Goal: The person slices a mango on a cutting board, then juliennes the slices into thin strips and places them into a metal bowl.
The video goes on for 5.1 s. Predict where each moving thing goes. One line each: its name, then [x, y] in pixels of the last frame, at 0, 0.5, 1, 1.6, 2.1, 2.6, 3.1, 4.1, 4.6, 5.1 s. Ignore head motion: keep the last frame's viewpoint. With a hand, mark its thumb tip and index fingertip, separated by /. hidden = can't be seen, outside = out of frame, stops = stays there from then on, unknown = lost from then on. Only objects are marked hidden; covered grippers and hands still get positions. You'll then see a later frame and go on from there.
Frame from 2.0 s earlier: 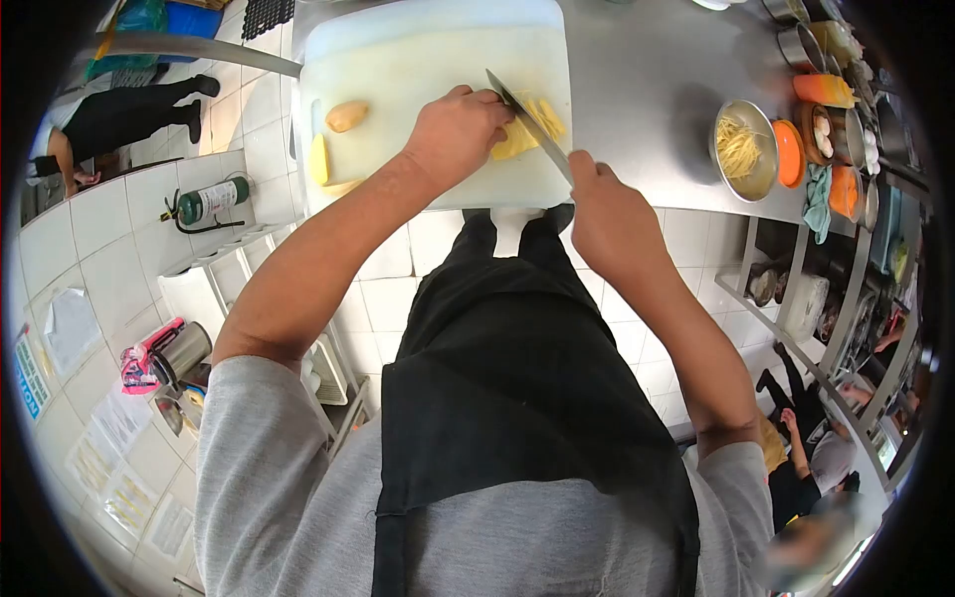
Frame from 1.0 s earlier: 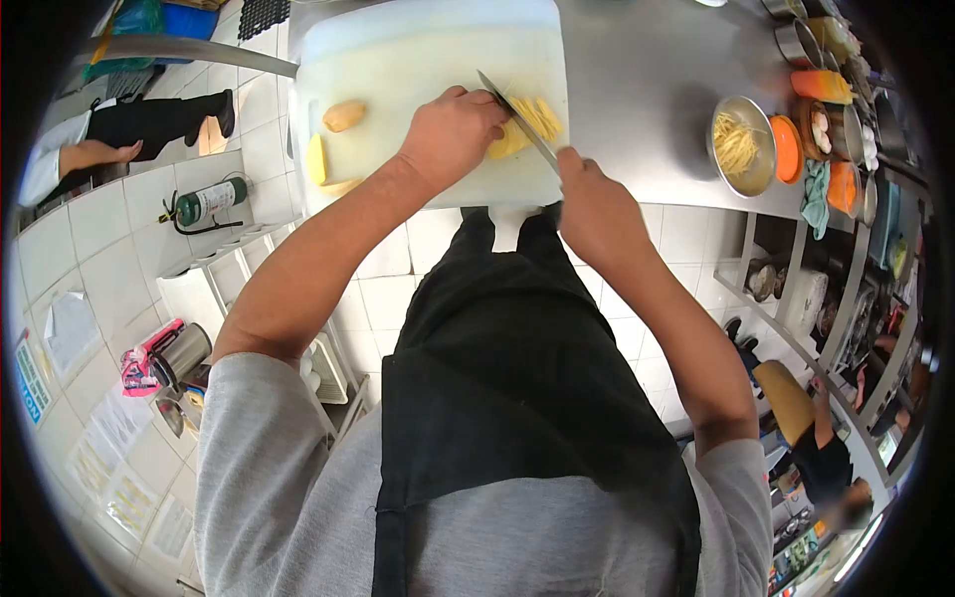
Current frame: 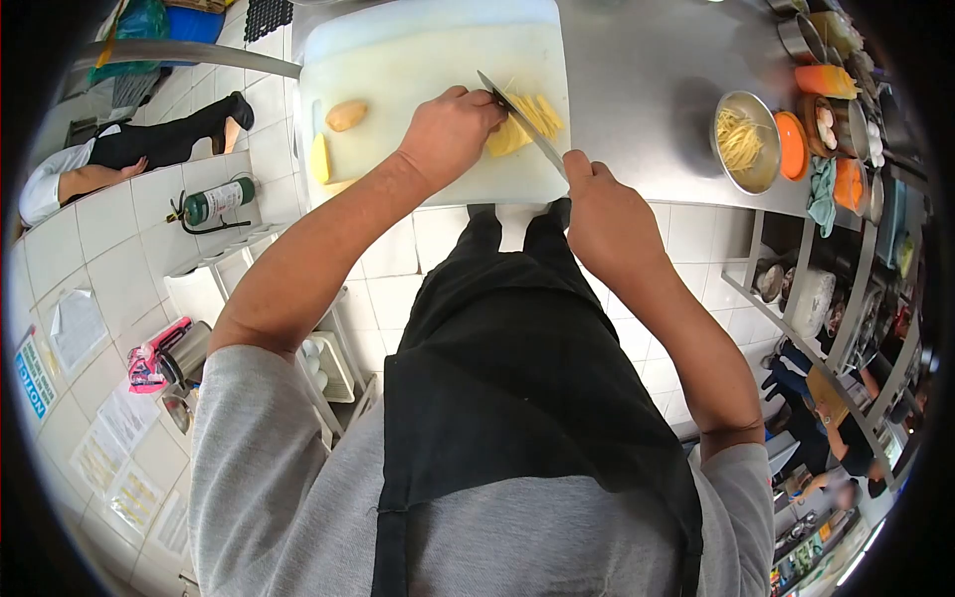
steel cleaver: [534, 134] [521, 123] [522, 124] [524, 126] [521, 122] [524, 132] [519, 127] [512, 122] stops
right hand: [584, 199]/[579, 176] [570, 185]/[566, 164] unknown

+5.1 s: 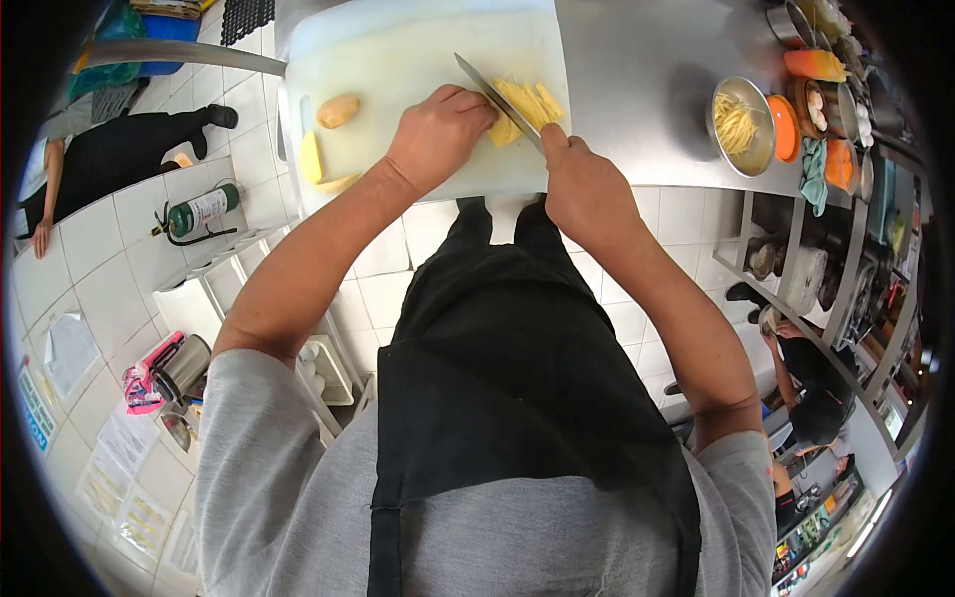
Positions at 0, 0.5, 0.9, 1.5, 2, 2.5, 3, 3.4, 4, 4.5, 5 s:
left hand: [479, 124]/[490, 116] [478, 120]/[495, 109] [479, 122]/[486, 113] [478, 124]/[484, 115] [480, 122]/[485, 115] [479, 125]/[485, 117] [479, 124]/[483, 114] [480, 127]/[482, 120] [477, 123]/[477, 114] stops
right hand: [562, 172]/[560, 154] [568, 176]/[565, 154] [566, 184]/[563, 162] [564, 187]/[560, 166] [555, 171]/[551, 148] [553, 174]/[550, 154] [561, 183]/[553, 158] [553, 182]/[551, 164] [546, 172]/[541, 151] [550, 177]/[545, 155] [553, 185]/[548, 161]

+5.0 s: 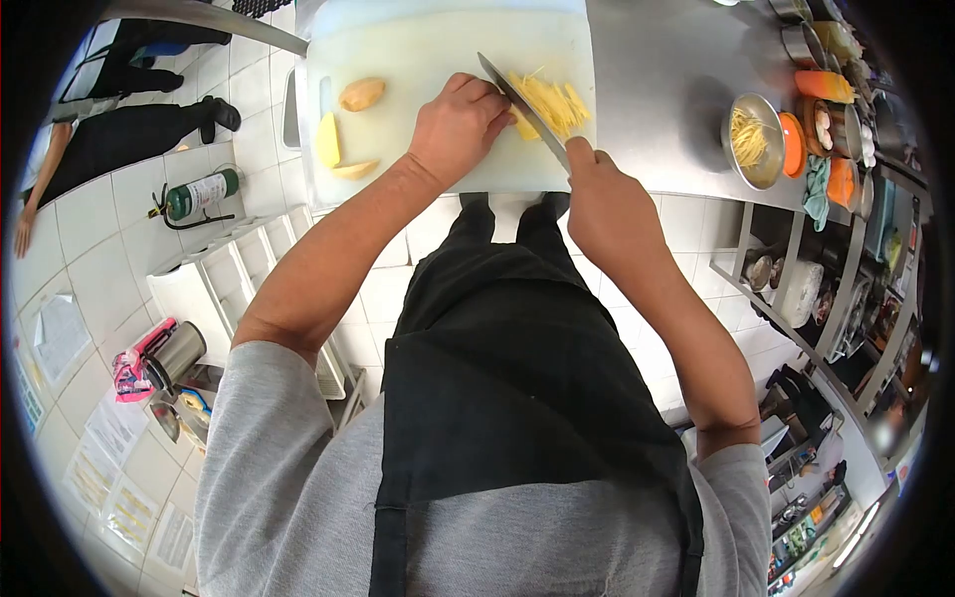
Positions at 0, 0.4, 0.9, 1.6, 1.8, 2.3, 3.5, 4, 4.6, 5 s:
steel cleaver: [537, 122] [533, 124] [535, 124] [532, 125] [525, 115] [535, 130] [528, 126] [534, 163] [600, 177] [659, 222]
left hand: [506, 117]/[501, 109] [507, 119]/[504, 108] [512, 129]/[503, 110] [509, 126]/[500, 112] [509, 122]/[502, 112] [502, 119]/[501, 112] [492, 120]/[496, 114] [442, 158]/[435, 103] [518, 191]/[575, 127] [511, 119]/[543, 71]
right hand: [582, 185]/[578, 161] [577, 187]/[576, 166] [577, 187]/[575, 164] [574, 185]/[573, 164] [570, 174]/[568, 155] [578, 193]/[576, 172] [572, 183]/[569, 161] [583, 225]/[583, 209] [618, 227]/[618, 214] [693, 312]/[700, 297]

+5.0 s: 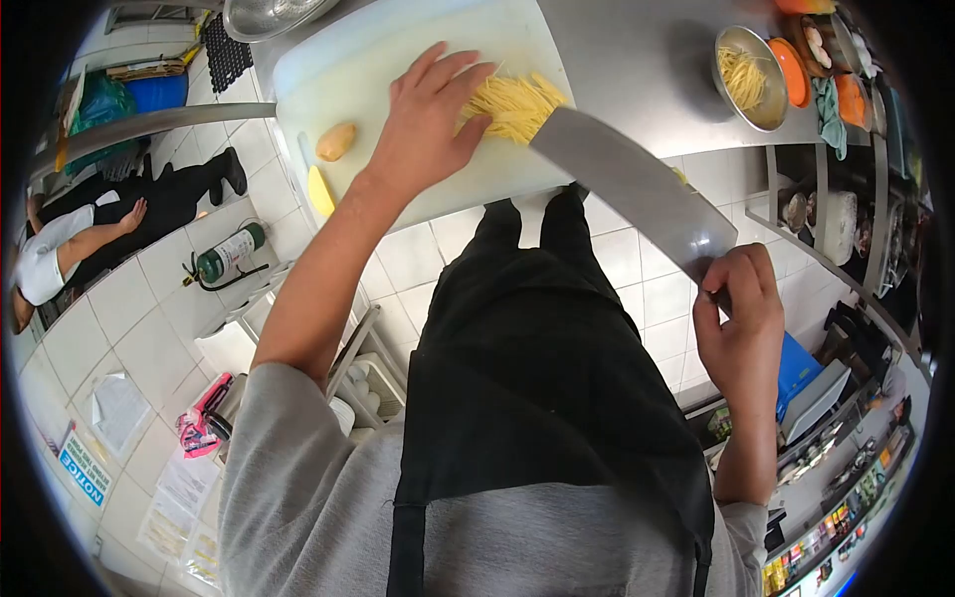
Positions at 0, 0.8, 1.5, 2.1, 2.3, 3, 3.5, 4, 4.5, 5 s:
steel cleaver: [657, 201] [673, 169] [658, 181] [644, 174] [640, 177] [625, 151] [643, 95] [632, 92] [588, 132] [507, 153]
pile of yellow mango slices and strips: [510, 106] [496, 111] [494, 106] [454, 105] [486, 110] [498, 110] [502, 103] [502, 103] [495, 102] [449, 111]
left hand: [483, 127]/[497, 70] [456, 87]/[454, 69] [456, 101]/[441, 87] [400, 77]/[423, 82] [444, 128]/[440, 99] [458, 154]/[448, 82] [593, 185]/[600, 165] [484, 151]/[480, 145] [505, 144]/[443, 87] [451, 143]/[411, 89]
right hand: [712, 292]/[715, 277] [705, 267]/[717, 260] [686, 270]/[700, 261] [674, 264]/[688, 256] [668, 251]/[676, 228] [654, 183]/[648, 165] [693, 174]/[689, 142] [692, 169]/[690, 137] [624, 161]/[612, 150] [549, 175]/[532, 165]

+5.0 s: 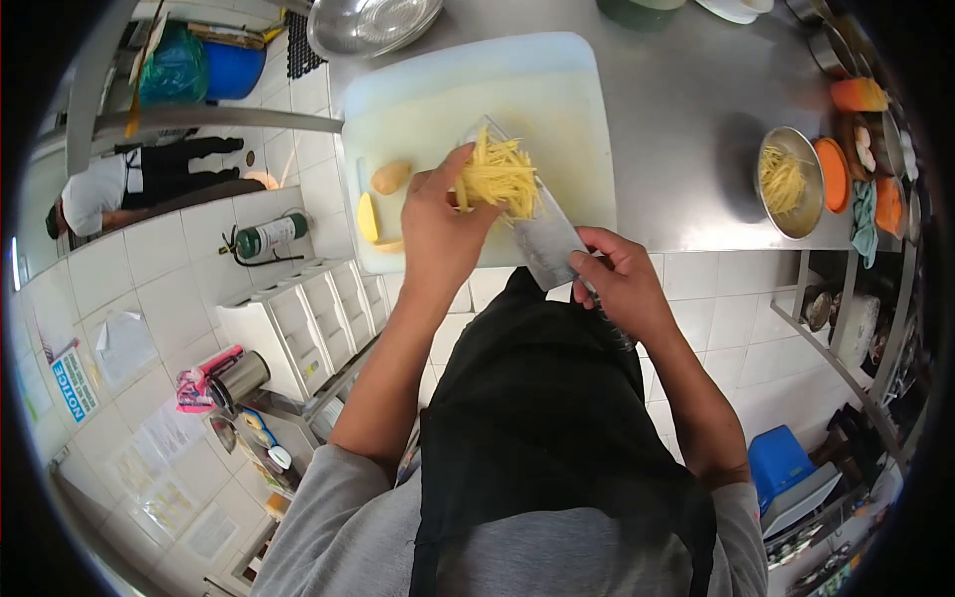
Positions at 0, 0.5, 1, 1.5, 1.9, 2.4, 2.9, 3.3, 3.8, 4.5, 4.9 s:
steel cleaver: [540, 228] [762, 256] [827, 236] [824, 253] [828, 282] [757, 292] [626, 211] [612, 210] [600, 256] [569, 274] [568, 266]
pile of yellow mango slices and strips: [497, 176] [745, 154] [782, 180] stops
few thin mango strips: hidden [513, 170] [513, 170] [513, 170] [513, 170] [513, 170] [513, 170] [499, 182] [482, 197] [486, 200] [472, 197]
left hand: [492, 209]/[465, 150] [746, 185]/[763, 115] [775, 160]/[780, 132] [817, 191]/[815, 182] [817, 179]/[825, 164] [524, 58]/[515, 57] [508, 210]/[483, 164] [516, 185]/[505, 143] [488, 216]/[443, 166] [453, 196]/[459, 183] [436, 192]/[441, 190]
right hand: [572, 257]/[560, 243] [773, 298]/[768, 272] [822, 287]/[826, 272] [822, 300]/[822, 283] [828, 330]/[825, 313] [776, 347]/[774, 329] [659, 249]/[647, 235] [642, 250]/[636, 236] [621, 307]/[615, 290] [592, 320]/[587, 304] [593, 314]/[587, 298]

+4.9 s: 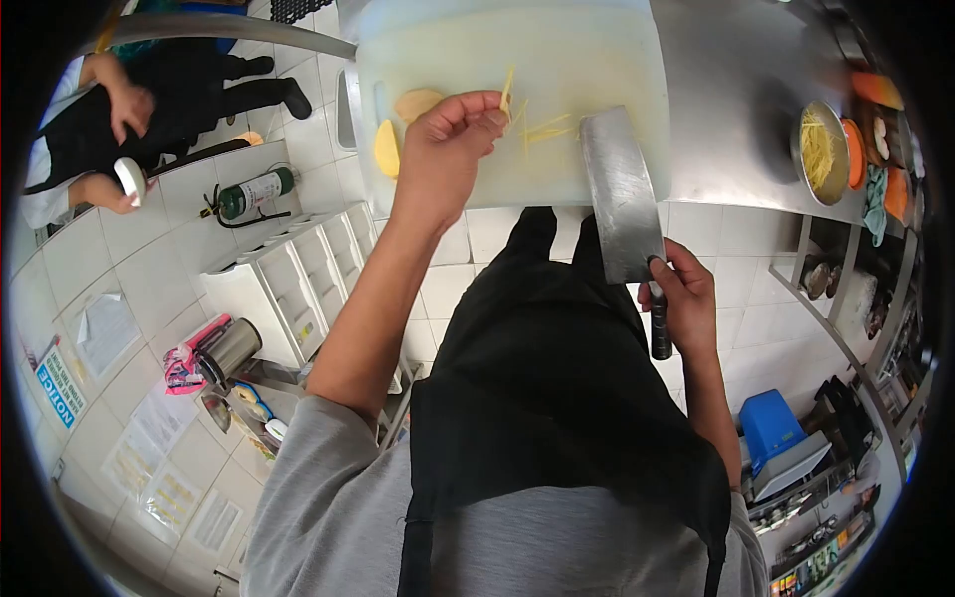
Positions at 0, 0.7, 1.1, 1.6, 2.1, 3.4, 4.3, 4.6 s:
steel cleaver: [625, 209] [629, 209] [636, 214] [636, 220] [626, 223] [569, 190] [813, 243] [839, 259]
few thin mango strips: [534, 122] [519, 126] [522, 131] [538, 128] [538, 128] hidden [869, 168] hidden
left hand: [497, 113]/[501, 112] [493, 134]/[484, 120] [478, 124]/[491, 112] [510, 142]/[512, 125] [510, 154]/[521, 105] [558, 99]/[524, 58] [872, 176]/[882, 159] [871, 149]/[866, 134]
right hand: [653, 261]/[644, 244] [657, 264]/[649, 245] [663, 272]/[655, 253] [660, 278]/[654, 258] [658, 295]/[662, 269] [588, 234]/[585, 217] [807, 289]/[810, 272] [829, 307]/[826, 291]

